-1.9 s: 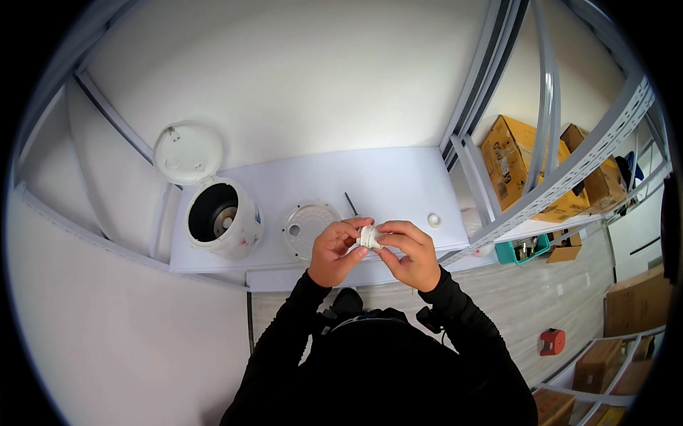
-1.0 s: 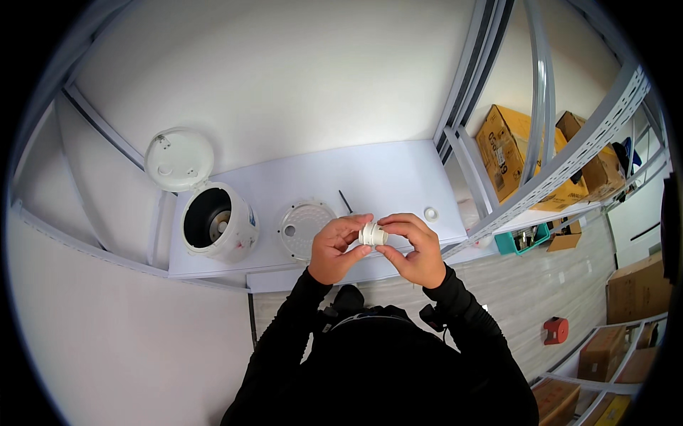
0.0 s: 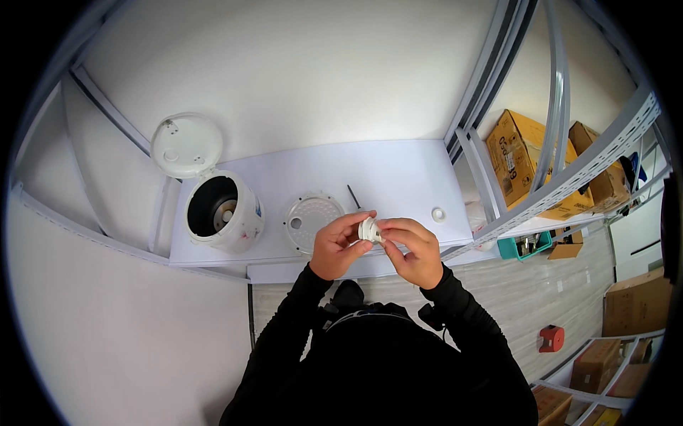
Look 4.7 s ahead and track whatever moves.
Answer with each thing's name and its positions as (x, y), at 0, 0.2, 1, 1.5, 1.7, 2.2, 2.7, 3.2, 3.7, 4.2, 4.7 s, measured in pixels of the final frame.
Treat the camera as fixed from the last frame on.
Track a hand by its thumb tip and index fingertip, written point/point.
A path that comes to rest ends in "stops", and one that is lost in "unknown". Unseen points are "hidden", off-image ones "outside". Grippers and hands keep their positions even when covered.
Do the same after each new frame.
white plastic steam valve body: (369, 230) (374, 229) (386, 229) (384, 220) (379, 216) (373, 211) (326, 234) (220, 256) (168, 267) (175, 263) (197, 266)
white rice cooker with hinged lid: (221, 210) (221, 210) (221, 210) (221, 210) (221, 210) (221, 210) (221, 210) (221, 210) (227, 204) (234, 205) (246, 203)
left hand: (367, 245)/(367, 214) (372, 244)/(372, 215) (382, 245)/(385, 214) (387, 233)/(386, 205) (382, 227)/(380, 202) (377, 221)/(375, 199) (334, 244)/(324, 222) (228, 264)/(215, 243) (169, 273)/(168, 257) (176, 269)/(174, 252) (204, 273)/(189, 257)
right hand: (384, 243)/(382, 233) (388, 241)/(385, 227) (393, 241)/(396, 223) (397, 225)/(399, 212) (422, 216)/(432, 200) (426, 221)/(429, 209) (379, 211)/(372, 202) (239, 244)/(243, 233) (211, 239)/(216, 230) (240, 240)/(241, 235) (275, 217)/(264, 210)

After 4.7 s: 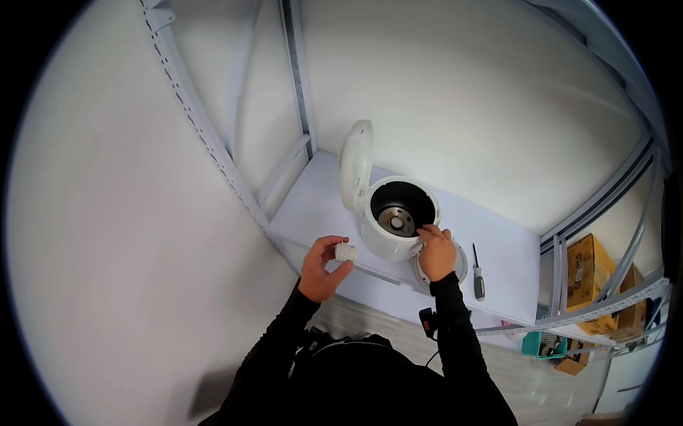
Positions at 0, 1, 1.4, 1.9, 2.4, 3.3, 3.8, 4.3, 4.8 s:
white plastic steam valve body: (345, 252) (340, 198) (349, 191) (355, 196) (354, 196) hidden hidden hidden hidden
small white round valve cap: hidden hidden hidden hidden hidden hidden (381, 201) (361, 181) (355, 185)
white rice cooker with hinged lid: (399, 216) (391, 203) (392, 203) (392, 200) (395, 200) (394, 198) (392, 202) (399, 201) (399, 199)
left hand: (349, 263)/(340, 239) (341, 209)/(337, 183) (345, 200)/(348, 178) (351, 206)/(356, 184) (352, 207)/(356, 187) (355, 207)/(355, 177) (353, 205)/(351, 172) (344, 198)/(348, 177) (340, 197)/(344, 179)
right hand: (426, 243)/(418, 232) (358, 221)/(366, 202) (358, 220)/(365, 207) (355, 220)/(360, 214) (352, 224)/(358, 217) (346, 213)/(351, 206) (373, 210)/(369, 198) (352, 192)/(367, 173) (343, 197)/(357, 179)

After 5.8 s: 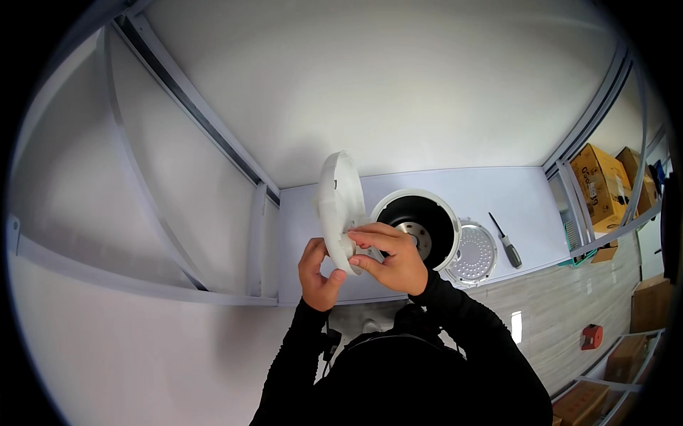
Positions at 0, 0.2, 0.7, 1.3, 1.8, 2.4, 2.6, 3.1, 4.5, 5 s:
left hand: (345, 271)/(335, 237) (347, 272)/(336, 237) (351, 272)/(338, 237) (348, 273)/(338, 237) (354, 273)/(341, 235) (356, 272)/(342, 235) (345, 268)/(341, 237) (333, 249)/(341, 237) stops

